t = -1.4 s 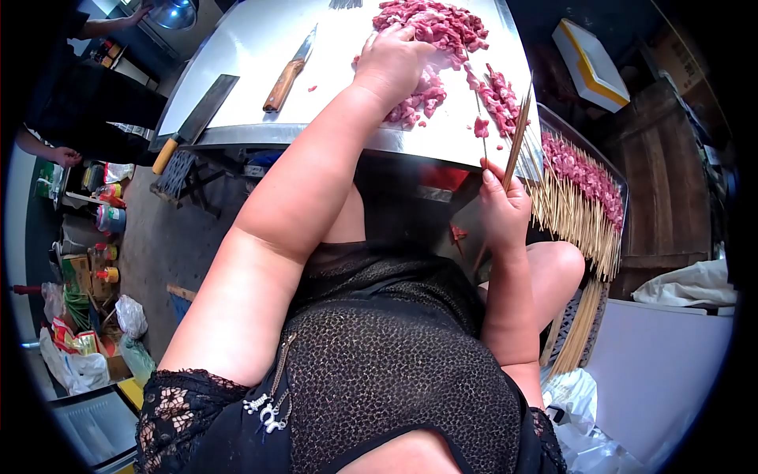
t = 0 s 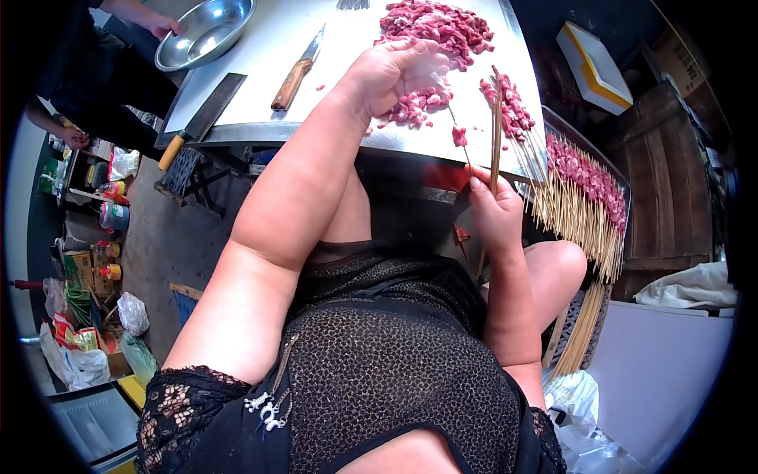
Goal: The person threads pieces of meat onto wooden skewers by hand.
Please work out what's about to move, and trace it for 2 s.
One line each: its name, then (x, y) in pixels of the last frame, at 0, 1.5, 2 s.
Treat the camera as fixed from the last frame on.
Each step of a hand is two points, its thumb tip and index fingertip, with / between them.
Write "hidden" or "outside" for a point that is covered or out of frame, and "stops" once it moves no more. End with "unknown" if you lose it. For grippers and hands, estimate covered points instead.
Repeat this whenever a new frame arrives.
thin skewer with meat: (459, 135) (443, 115) (479, 131)
bunch of bare wooden skewers: (495, 160) (477, 140) (512, 168)
piece of raw meat: (437, 78) (443, 82) (476, 108)
left hand: (423, 45)/(435, 48) (446, 64)/(453, 72) (365, 39)/(371, 34)
right hand: (473, 180)/(468, 168) (454, 151)/(446, 139) (485, 179)/(479, 167)

